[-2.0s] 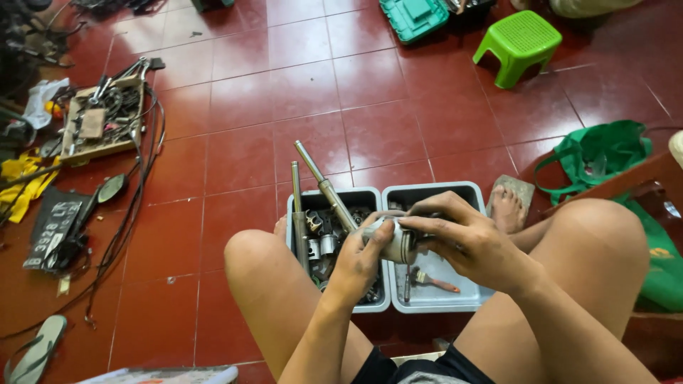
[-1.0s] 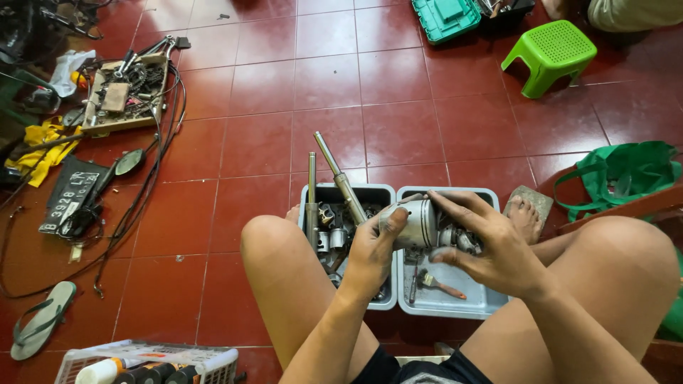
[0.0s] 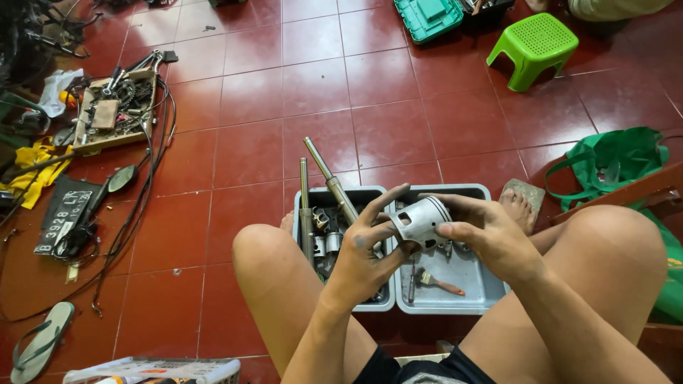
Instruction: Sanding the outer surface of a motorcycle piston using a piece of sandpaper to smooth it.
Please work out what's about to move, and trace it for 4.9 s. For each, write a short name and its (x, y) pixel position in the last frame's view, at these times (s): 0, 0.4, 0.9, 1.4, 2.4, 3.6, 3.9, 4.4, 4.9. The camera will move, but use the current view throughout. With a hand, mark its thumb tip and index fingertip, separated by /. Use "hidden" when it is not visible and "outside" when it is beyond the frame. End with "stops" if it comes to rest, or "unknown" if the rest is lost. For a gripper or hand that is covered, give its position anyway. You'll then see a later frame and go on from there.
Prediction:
silver motorcycle piston: (420, 222) (420, 226) (423, 230) (400, 223) (415, 237) (410, 222) (405, 224) (404, 227) (402, 232)
small gray piece of sandpaper: (431, 196) hidden hidden hidden (435, 219) hidden hidden (425, 202) (423, 222)
left hand: (418, 240)/(420, 225) (418, 237)/(416, 229) (414, 230)/(414, 236) (400, 223)/(411, 223) (400, 225)/(412, 241) (416, 243)/(404, 217) (411, 239)/(409, 221) (403, 233)/(409, 233) (389, 213)/(394, 219)
right hand: (444, 230)/(432, 196) (439, 232)/(420, 197) (432, 230)/(424, 206) (437, 242)/(410, 233) (448, 235)/(435, 218) (444, 219)/(433, 203) (440, 223)/(429, 203) (439, 222)/(429, 202) (435, 227)/(423, 218)

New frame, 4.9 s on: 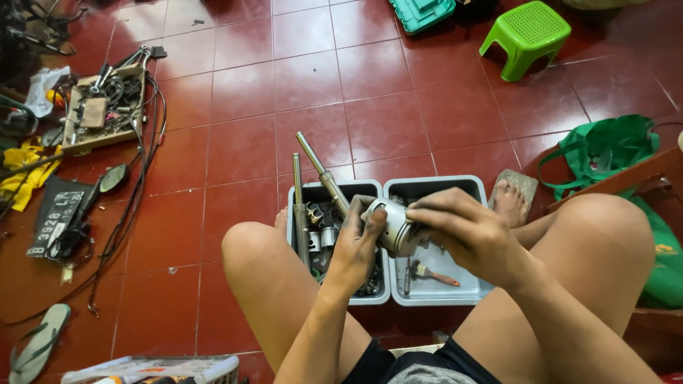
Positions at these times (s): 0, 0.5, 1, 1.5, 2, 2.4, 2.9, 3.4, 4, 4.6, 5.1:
silver motorcycle piston: (392, 227) (415, 213) (407, 235) (403, 235) (400, 249) (402, 247) (404, 238) (407, 239) (383, 207) (373, 206) (396, 224)
small gray piece of sandpaper: (411, 217) hidden hidden hidden (421, 224) (405, 221) hidden hidden (405, 192) (403, 188) (402, 193)
left hand: (378, 208)/(384, 214) (389, 232)/(402, 209) (406, 238)/(394, 252) (399, 247)/(412, 235) (396, 243)/(407, 248) (406, 244)/(418, 254) (416, 241)/(410, 243) (407, 242)/(388, 251) (377, 220)/(377, 222) (378, 217)/(372, 193) (397, 223)/(405, 228)
right hand: (423, 222)/(410, 213) (444, 205)/(433, 191) (436, 220)/(422, 211) (432, 225)/(420, 209) (430, 234)/(415, 222) (437, 240)/(417, 240) (432, 222)/(418, 211) (433, 223)/(416, 211) (426, 212)/(404, 191) (419, 241)/(400, 186) (399, 253)/(399, 186)

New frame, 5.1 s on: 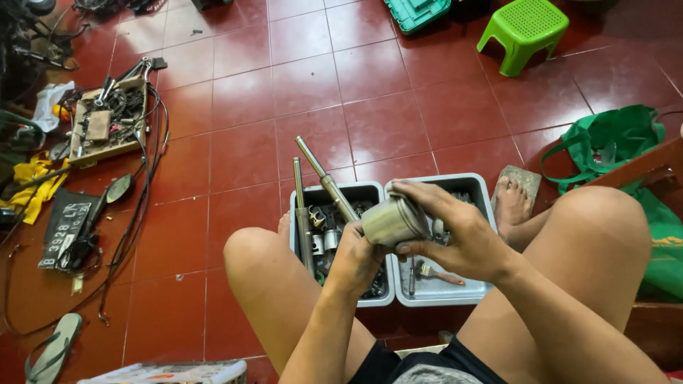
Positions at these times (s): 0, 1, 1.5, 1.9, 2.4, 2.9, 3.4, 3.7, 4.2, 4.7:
silver motorcycle piston: (393, 223) (407, 205) (385, 204) (386, 202) (377, 205) (371, 199) (373, 202) (376, 210) (384, 235) (374, 236)
small gray piece of sandpaper: (397, 192) hidden hidden (408, 182) (383, 185) (379, 183) (381, 185) (394, 205) (404, 227) (395, 222)
left hand: (394, 221)/(402, 226) (420, 225)/(404, 211) (372, 202)/(387, 222) (373, 205)/(394, 203) (360, 204)/(381, 196) (344, 202)/(369, 189) (347, 206)/(372, 191) (353, 209)/(379, 197) (359, 210)/(385, 226) (343, 214)/(380, 229)
right hand: (396, 251)/(394, 185) (407, 219)/(416, 172) (401, 219)/(391, 206) (411, 210)/(401, 179) (396, 266)/(384, 198) (400, 275)/(376, 202) (397, 267)/(378, 205) (417, 217)/(404, 203) (402, 235)/(398, 220) (403, 228)/(397, 220)

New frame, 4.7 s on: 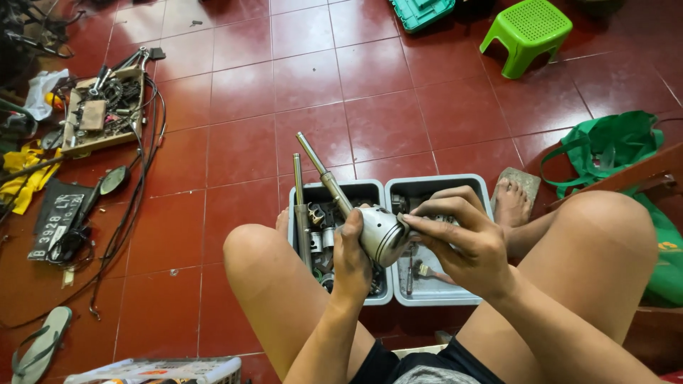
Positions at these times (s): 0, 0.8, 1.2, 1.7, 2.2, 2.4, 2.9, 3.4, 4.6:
silver motorcycle piston: (381, 235) (375, 236) (376, 247) (378, 249) (384, 250) (384, 248) (375, 230) (404, 211) (397, 215)
small gray piece of sandpaper: (404, 222) (397, 221) (409, 227) (404, 223) (403, 223) (401, 226) (391, 231) (425, 189) (418, 206)
left hand: (351, 212)/(386, 228) (351, 218)/(376, 228) (355, 255)/(371, 244) (357, 259)/(359, 236) (366, 252)/(375, 248) (364, 242)/(368, 256) (359, 212)/(368, 221) (378, 231)/(390, 203) (397, 220)/(399, 220)
right hand: (412, 228)/(406, 219) (409, 225)/(400, 219) (401, 245)/(389, 245) (408, 249)/(396, 226) (417, 242)/(406, 226) (415, 238)/(402, 231) (400, 247)/(386, 240) (429, 219)/(429, 186) (431, 215)/(419, 209)

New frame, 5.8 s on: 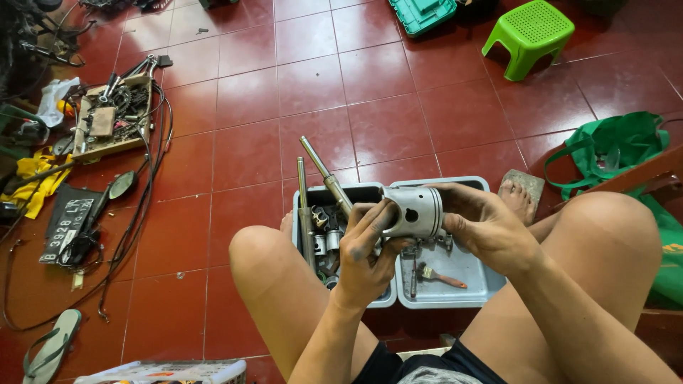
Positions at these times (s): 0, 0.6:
silver motorcycle piston: (411, 212) (389, 210)
left hand: (412, 236)/(400, 201) (389, 207)/(391, 232)
right hand: (445, 222)/(428, 194) (415, 231)/(401, 219)

